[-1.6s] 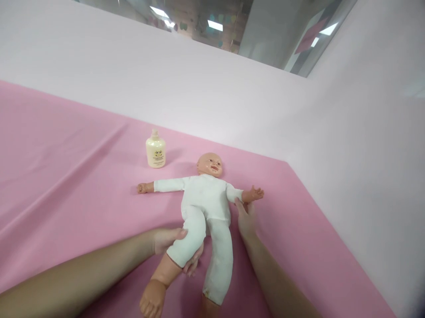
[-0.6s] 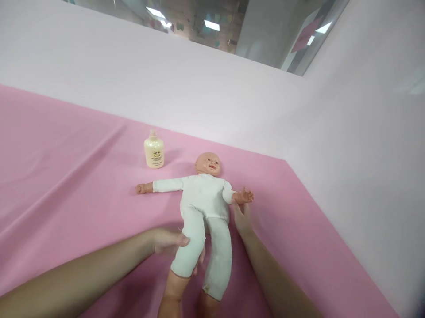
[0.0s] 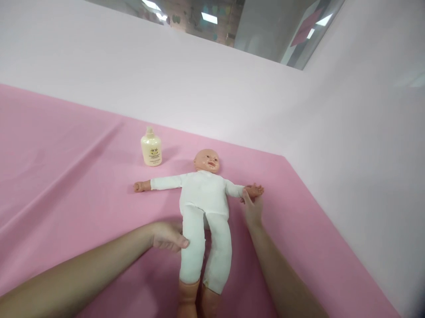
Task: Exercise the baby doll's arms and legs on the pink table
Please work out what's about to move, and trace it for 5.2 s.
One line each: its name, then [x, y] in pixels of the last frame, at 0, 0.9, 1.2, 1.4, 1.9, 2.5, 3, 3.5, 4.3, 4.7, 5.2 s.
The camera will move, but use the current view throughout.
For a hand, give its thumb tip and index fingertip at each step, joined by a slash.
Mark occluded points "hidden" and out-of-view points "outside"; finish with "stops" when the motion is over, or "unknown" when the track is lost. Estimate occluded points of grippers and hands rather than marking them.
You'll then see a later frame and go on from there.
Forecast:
left hand: [182, 245]/[201, 249] [193, 220]/[200, 241] stops
right hand: [242, 187]/[245, 182] [248, 184]/[246, 181] [244, 185]/[244, 181] [245, 185]/[246, 180] [250, 183]/[245, 180] [241, 185]/[246, 180] [248, 183]/[246, 181] stops

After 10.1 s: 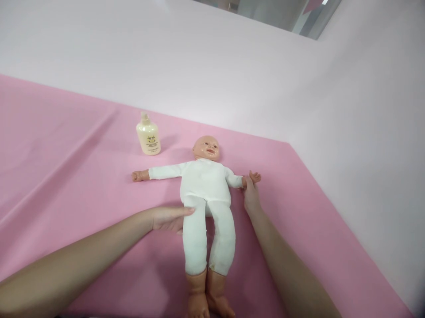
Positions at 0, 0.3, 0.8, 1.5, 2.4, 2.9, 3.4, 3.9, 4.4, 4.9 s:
right hand: [245, 173]/[246, 167] [244, 173]/[246, 167] [244, 173]/[246, 167] [244, 173]/[246, 167] [244, 173]/[245, 167] [244, 172]/[245, 167] [243, 172]/[244, 167] [220, 188]/[226, 182] [242, 173]/[242, 175] [239, 174]/[242, 176]

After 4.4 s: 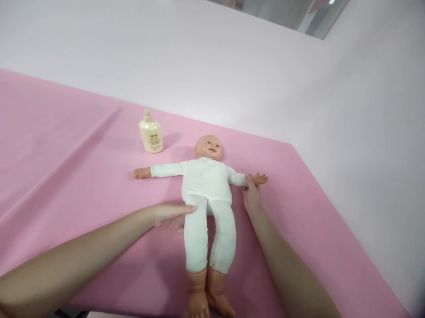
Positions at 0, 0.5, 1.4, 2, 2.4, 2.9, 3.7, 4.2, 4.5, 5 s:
right hand: [244, 173]/[244, 175] [241, 174]/[244, 176] [235, 176]/[237, 176] stops

